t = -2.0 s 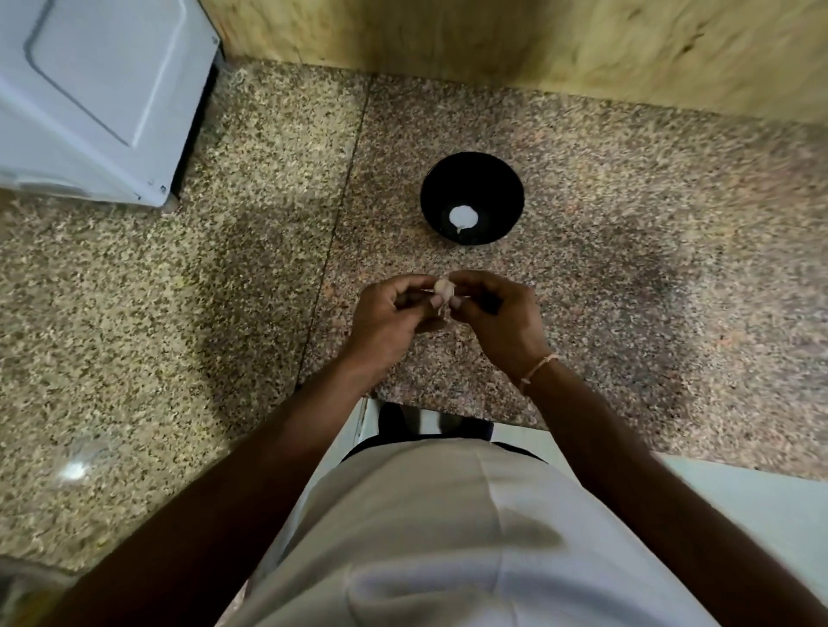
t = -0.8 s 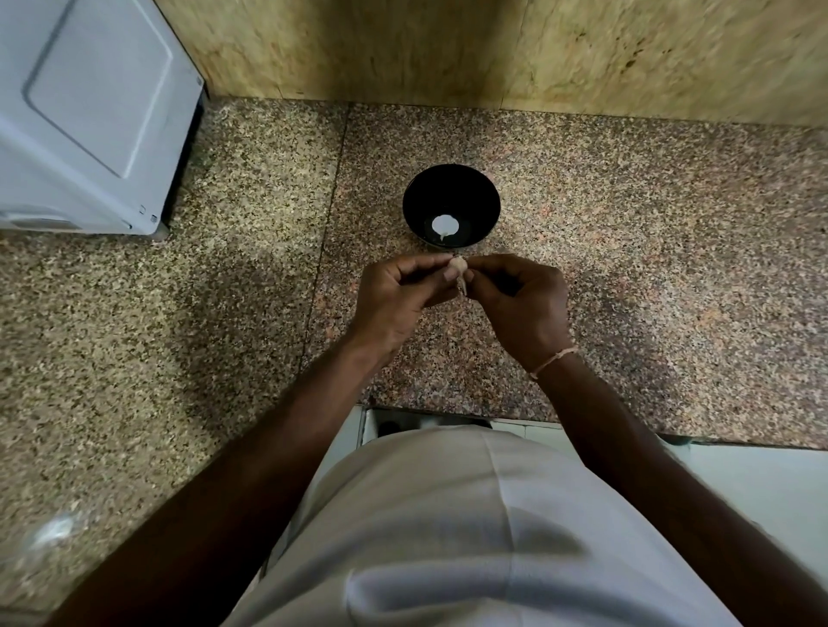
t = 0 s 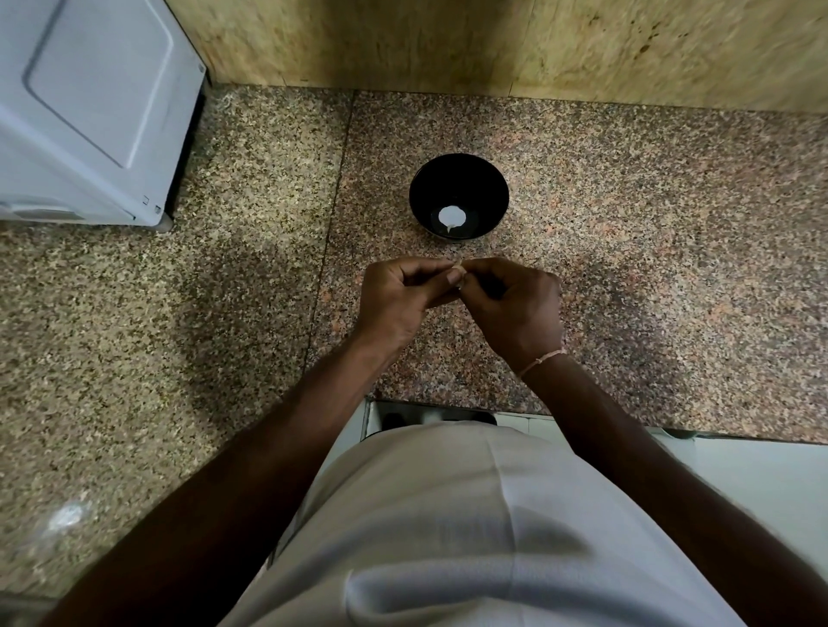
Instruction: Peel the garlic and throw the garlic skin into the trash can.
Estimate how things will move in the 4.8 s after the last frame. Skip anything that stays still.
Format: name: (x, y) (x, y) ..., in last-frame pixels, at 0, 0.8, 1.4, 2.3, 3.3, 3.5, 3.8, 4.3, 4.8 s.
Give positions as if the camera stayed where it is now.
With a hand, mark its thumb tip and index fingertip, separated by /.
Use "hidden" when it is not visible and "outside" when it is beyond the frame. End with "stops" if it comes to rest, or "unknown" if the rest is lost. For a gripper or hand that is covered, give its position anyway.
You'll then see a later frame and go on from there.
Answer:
small white garlic bulb: (458, 271) (446, 282) (400, 308) stops
single garlic clove: hidden hidden (447, 299) (458, 320) (455, 321) hidden hidden hidden hidden
left hand: (454, 281)/(450, 270) (443, 291)/(445, 276) (404, 307)/(396, 306) (443, 332)/(436, 345) (455, 323)/(447, 341) (450, 322)/(445, 340) (455, 320)/(447, 341) (451, 313)/(444, 339) (448, 317)/(443, 338)
right hand: (466, 272)/(463, 264) (455, 285)/(456, 277) (448, 301)/(445, 293) (466, 320)/(461, 312) (465, 316)/(462, 316) (465, 313)/(465, 319) (464, 305)/(458, 311) (457, 307)/(459, 305) (455, 298)/(459, 300)

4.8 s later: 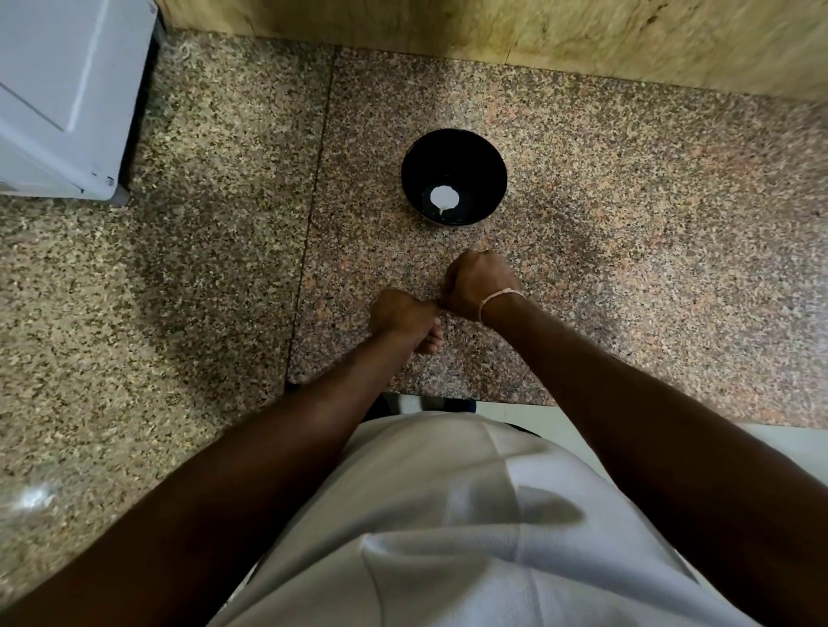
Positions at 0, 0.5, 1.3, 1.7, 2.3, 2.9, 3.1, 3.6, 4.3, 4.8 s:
left hand: (441, 306)/(436, 328) (444, 314)/(445, 317) (449, 314)/(454, 322) (450, 308)/(453, 316) (452, 313)/(456, 324) (448, 318)/(450, 318) (450, 318)/(453, 315) (447, 310)/(447, 308) stops
right hand: (449, 287)/(454, 289) (467, 312)/(466, 310) (462, 323)/(464, 317) (464, 319)/(464, 305) (481, 317)/(477, 309) (476, 320)/(471, 303) (468, 319)/(464, 303) (463, 313)/(470, 301) (465, 308)/(473, 300) (470, 311)/(476, 300)

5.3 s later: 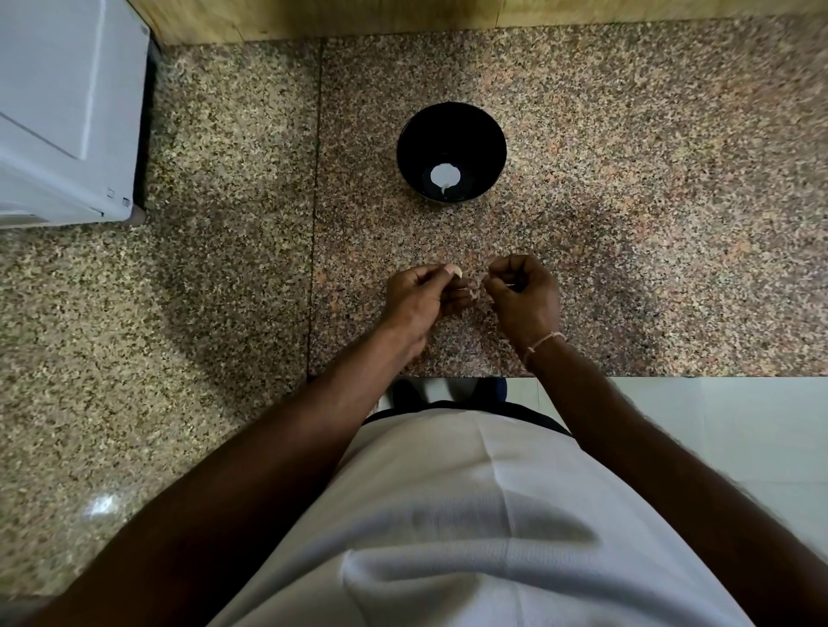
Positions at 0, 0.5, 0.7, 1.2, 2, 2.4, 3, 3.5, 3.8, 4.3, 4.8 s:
single garlic clove: (454, 270) (461, 271) (465, 272) (465, 282) (458, 284) (460, 281) (466, 277) (468, 279) (470, 279) (468, 269) (462, 267)
left hand: (451, 273)/(456, 275) (457, 271)/(459, 274) (460, 274)/(462, 275) (459, 281)/(460, 287) (449, 293)/(457, 284) (451, 292)/(459, 283) (460, 288)/(462, 280) (464, 289)/(465, 280) (466, 289)/(466, 281) (464, 281)/(466, 268) (458, 277)/(461, 267)
right hand: (489, 281)/(490, 272) (471, 284)/(472, 282) (476, 281)/(475, 284) (475, 286)/(475, 292) (462, 292)/(469, 289) (460, 293)/(470, 289) (469, 288)/(474, 280) (472, 284)/(476, 286) (475, 283)/(477, 281) (481, 275)/(476, 277) (482, 270)/(479, 271)

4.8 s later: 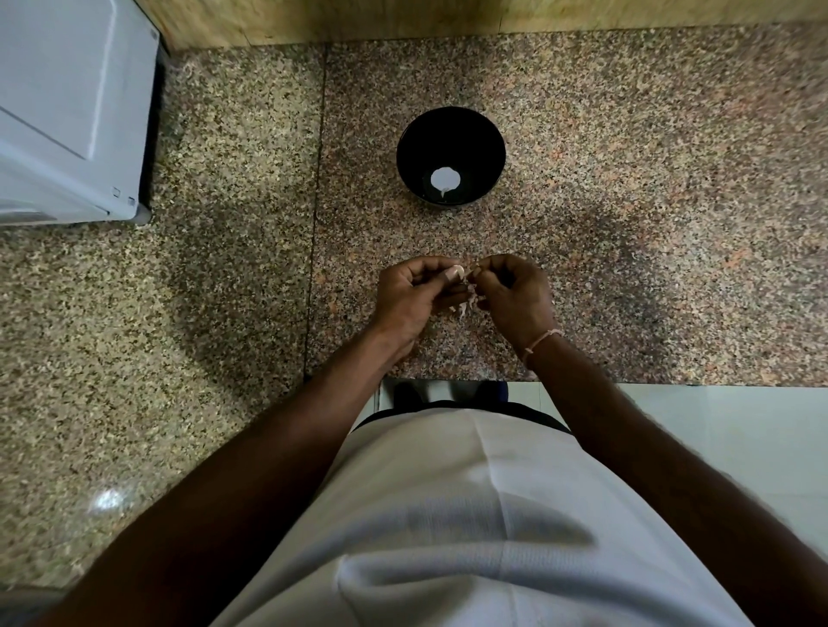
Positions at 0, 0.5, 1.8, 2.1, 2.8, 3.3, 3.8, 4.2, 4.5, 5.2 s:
left hand: (453, 279)/(457, 270) (456, 281)/(459, 272) (451, 270)/(453, 263) (447, 272)/(449, 262) (445, 270)/(446, 263) (450, 271)/(451, 261) (452, 270)/(454, 262) (454, 270)/(453, 263) (459, 270)/(456, 260) (461, 275)/(454, 252)
right hand: (478, 273)/(474, 274) (463, 272)/(465, 273) (476, 270)/(470, 273) (482, 273)/(473, 278) (471, 278)/(474, 275) (461, 272)/(466, 266) (463, 269)/(469, 270) (469, 266)/(470, 247) (469, 266)/(476, 258) (473, 267)/(472, 259)

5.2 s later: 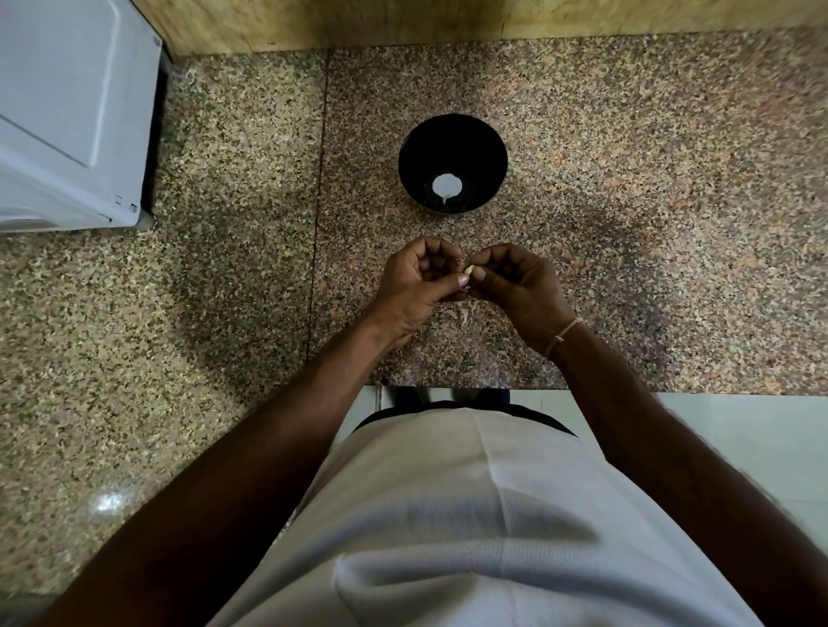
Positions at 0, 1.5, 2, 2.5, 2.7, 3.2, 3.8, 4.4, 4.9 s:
single garlic clove: (468, 270) (469, 272) (468, 270) (470, 269) (468, 274) (471, 274) (430, 269) stops
left hand: (464, 284)/(457, 260) (455, 293)/(447, 280) (458, 279)/(457, 275) (460, 274)/(462, 270) (458, 272)/(464, 274) (453, 268)/(459, 274) (422, 303)/(431, 304) (433, 319)/(437, 313) (446, 314)/(449, 301)
right hand: (475, 275)/(474, 267) (478, 274)/(475, 273) (481, 272)/(475, 270) (477, 271)/(474, 270) (480, 273)/(476, 270) (483, 279)/(481, 274) (437, 270)/(440, 270) (489, 293)/(481, 297) (479, 302)/(470, 311)

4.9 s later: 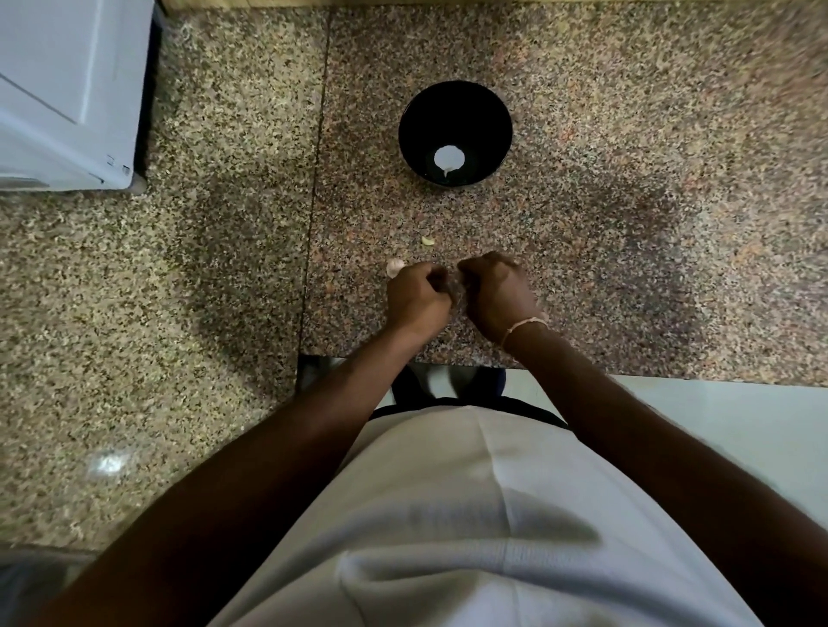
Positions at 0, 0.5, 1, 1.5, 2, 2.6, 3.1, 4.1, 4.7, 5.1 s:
papery garlic skins: hidden (455, 293) (456, 295) (457, 297) (444, 301) (475, 295) (502, 290) (507, 294) (506, 306) (493, 337)
left hand: (441, 290)/(444, 278) (414, 304)/(417, 293) (432, 306)/(433, 284) (420, 301)/(426, 287) (413, 308)/(421, 299) (414, 310)/(421, 300) (439, 305)/(448, 298) (440, 282)/(442, 281) (444, 307)/(455, 300) (444, 348)/(445, 350)
right hand: (475, 280)/(465, 288) (465, 278)/(455, 274) (493, 296)/(486, 295) (478, 291)/(466, 287) (447, 301)/(429, 278) (472, 298)/(469, 299) (501, 294)/(503, 283) (505, 299)/(507, 285) (503, 314)/(507, 302) (487, 337)/(491, 328)

